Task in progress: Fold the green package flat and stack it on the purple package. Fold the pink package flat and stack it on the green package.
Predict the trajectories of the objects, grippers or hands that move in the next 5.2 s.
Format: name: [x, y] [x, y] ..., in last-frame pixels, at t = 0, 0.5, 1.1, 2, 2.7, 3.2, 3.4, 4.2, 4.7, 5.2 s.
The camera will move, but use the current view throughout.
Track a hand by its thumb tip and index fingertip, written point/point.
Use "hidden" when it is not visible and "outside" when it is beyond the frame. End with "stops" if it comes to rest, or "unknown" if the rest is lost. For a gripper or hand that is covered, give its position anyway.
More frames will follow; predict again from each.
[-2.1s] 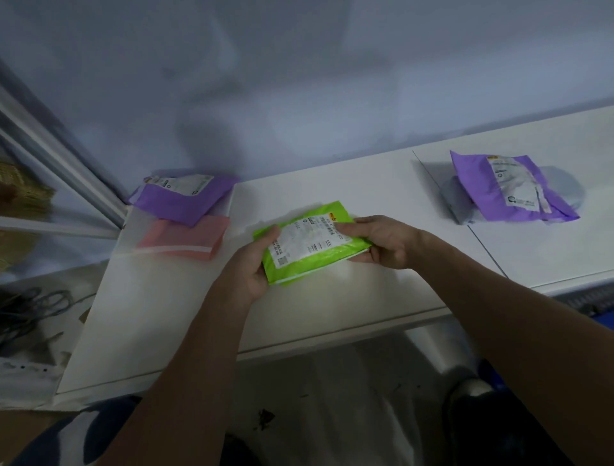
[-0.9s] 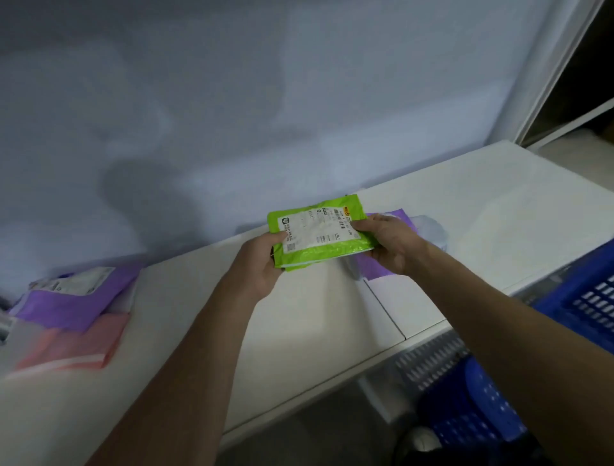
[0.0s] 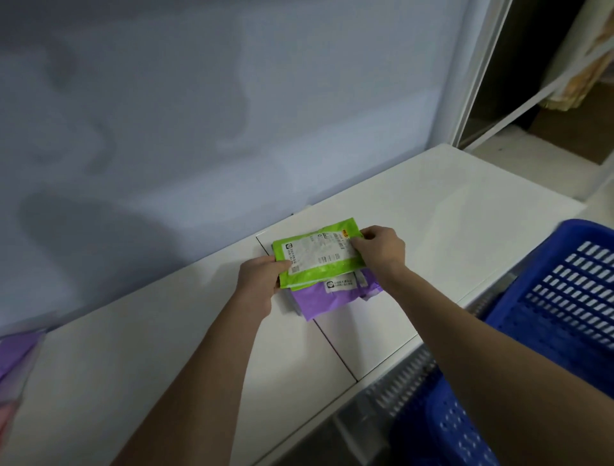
green package: [319, 253] [320, 256] [330, 246] stops
pink package: [5, 419] [5, 419] [5, 419] [23, 415] [65, 409] [125, 374] [141, 369] [172, 378] [179, 390] [179, 387]
left hand: [292, 267]/[291, 260] [287, 272]/[287, 268] [114, 326]/[118, 325] outside outside outside outside/[29, 441] [70, 451]/[74, 433] outside/[78, 446] [123, 431]/[128, 399]
right hand: [355, 238]/[352, 237] [355, 241]/[364, 231] [202, 296]/[210, 277] outside [4, 437]/[37, 397] [93, 406]/[91, 396] [124, 401]/[115, 395] [145, 385]/[152, 403] [152, 405]/[160, 399] [138, 418]/[154, 387]

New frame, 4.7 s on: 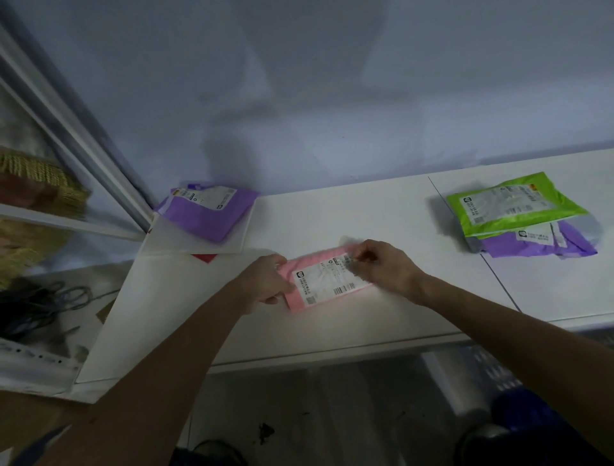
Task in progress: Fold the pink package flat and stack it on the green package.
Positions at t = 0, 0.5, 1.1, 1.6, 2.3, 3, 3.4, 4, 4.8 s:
left hand: [291, 289]/[291, 271] [329, 272]/[324, 256] [329, 277]/[323, 259] [328, 276]/[325, 253] [327, 266]/[323, 252] [304, 258]/[290, 242] [329, 262]/[329, 251] [317, 257]/[306, 238] [292, 269]/[278, 248]
right hand: [350, 264]/[354, 263] [337, 269]/[345, 256] [328, 251]/[329, 246] [333, 258]/[331, 246] [333, 258]/[331, 246] [327, 258]/[330, 237] [311, 271]/[321, 238] [320, 262]/[322, 240] [330, 259]/[343, 232]

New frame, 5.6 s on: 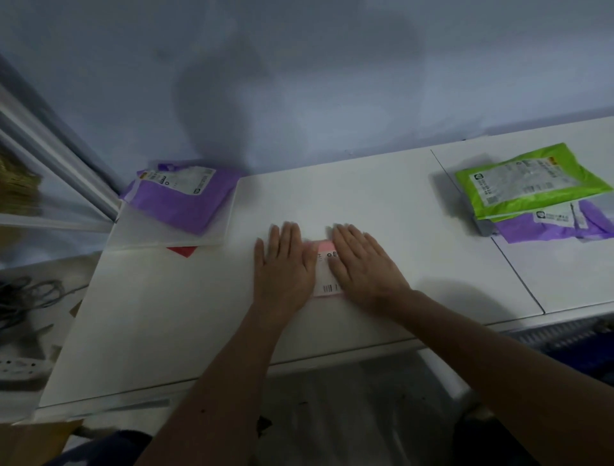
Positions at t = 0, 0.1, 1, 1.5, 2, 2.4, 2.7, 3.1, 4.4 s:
pink package: [324, 268] [323, 268] [314, 268] [313, 267] [310, 272] [321, 270] [318, 272] [321, 272] [348, 254]
left hand: [310, 248]/[293, 226] [308, 249]/[289, 227] [295, 249]/[285, 234] [294, 237]/[284, 219] [295, 263]/[282, 250] [328, 254]/[313, 242] [308, 259]/[284, 248] [277, 253]/[264, 233] [298, 252]/[302, 248]
right hand: [333, 256]/[333, 226] [336, 257]/[339, 226] [318, 264]/[326, 231] [321, 263]/[326, 232] [315, 256]/[317, 227] [325, 263]/[322, 235] [330, 261]/[340, 227] [355, 246]/[368, 240] [388, 236]/[381, 237]

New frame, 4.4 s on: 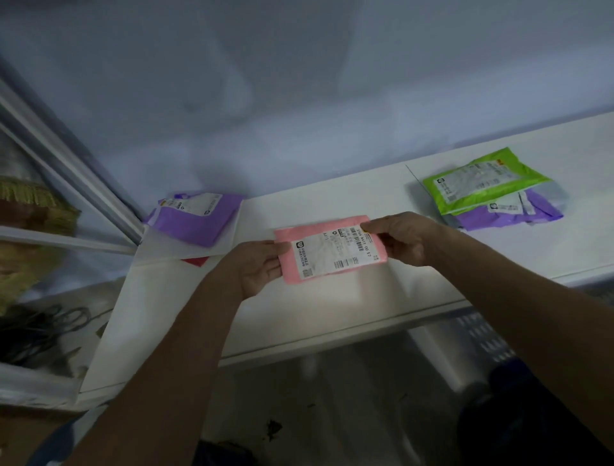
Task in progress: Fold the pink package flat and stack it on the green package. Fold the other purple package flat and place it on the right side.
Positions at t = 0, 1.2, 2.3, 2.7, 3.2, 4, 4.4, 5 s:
pink package: [331, 249] [387, 208] [481, 176] [481, 178] [477, 173] stops
left hand: [290, 250]/[293, 247] [345, 214]/[350, 210] [449, 180]/[452, 175] [454, 179]/[459, 175] [415, 171]/[418, 174] [230, 237]/[230, 239] [199, 242]/[198, 245] [215, 241]/[214, 240]
right hand: [363, 231]/[357, 234] [420, 192]/[417, 191] [527, 156]/[524, 161] [524, 167]/[521, 171] [491, 141]/[491, 132] [303, 203]/[306, 208] [253, 234]/[253, 238] [267, 229]/[266, 236]

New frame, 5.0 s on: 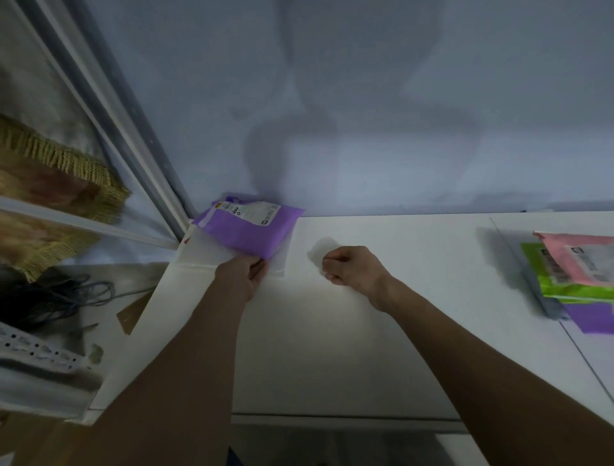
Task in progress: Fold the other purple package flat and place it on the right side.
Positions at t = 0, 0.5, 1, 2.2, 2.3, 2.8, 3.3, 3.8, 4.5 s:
purple package: [248, 226] [248, 225] [249, 229] [349, 233] [351, 236] [373, 292] [378, 303] [382, 314] [377, 315]
left hand: [262, 259]/[262, 258] [269, 255]/[268, 255] [277, 259]/[278, 259] [312, 252]/[318, 250] [309, 249]/[316, 250] [320, 269]/[317, 270] [346, 273]/[339, 280] [312, 294]/[311, 289] [381, 307]/[368, 287]
right hand: [327, 265]/[324, 273] [345, 271]/[342, 278] [357, 268]/[353, 276] [381, 244]/[375, 243] [384, 247]/[378, 245] [410, 289]/[405, 287] [405, 273]/[400, 263] [380, 266]/[400, 245] [384, 281]/[396, 261]

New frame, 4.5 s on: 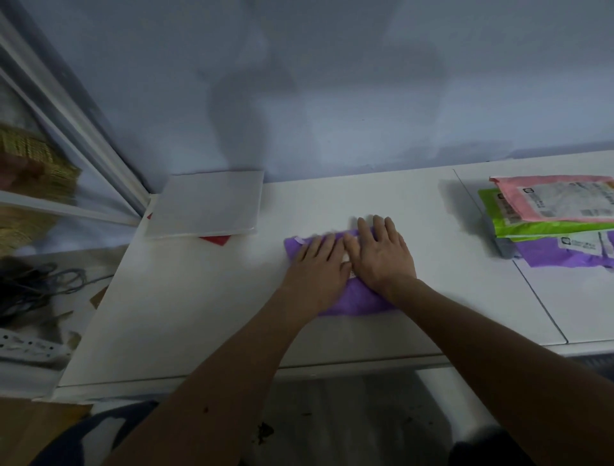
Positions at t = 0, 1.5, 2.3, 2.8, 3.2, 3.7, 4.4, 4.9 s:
left hand: [345, 262]/[335, 245] [344, 268]/[337, 246] [343, 260]/[336, 241] [330, 252]/[315, 241] [362, 239]/[357, 220] [358, 247]/[356, 226] [335, 252]/[316, 237] [332, 250]/[311, 236]
right hand: [348, 237]/[361, 218] [350, 259]/[354, 240] [350, 256]/[353, 240] [348, 256]/[352, 236] [362, 245]/[364, 222] [362, 243]/[366, 229] [360, 245]/[372, 219] [354, 241]/[365, 214]

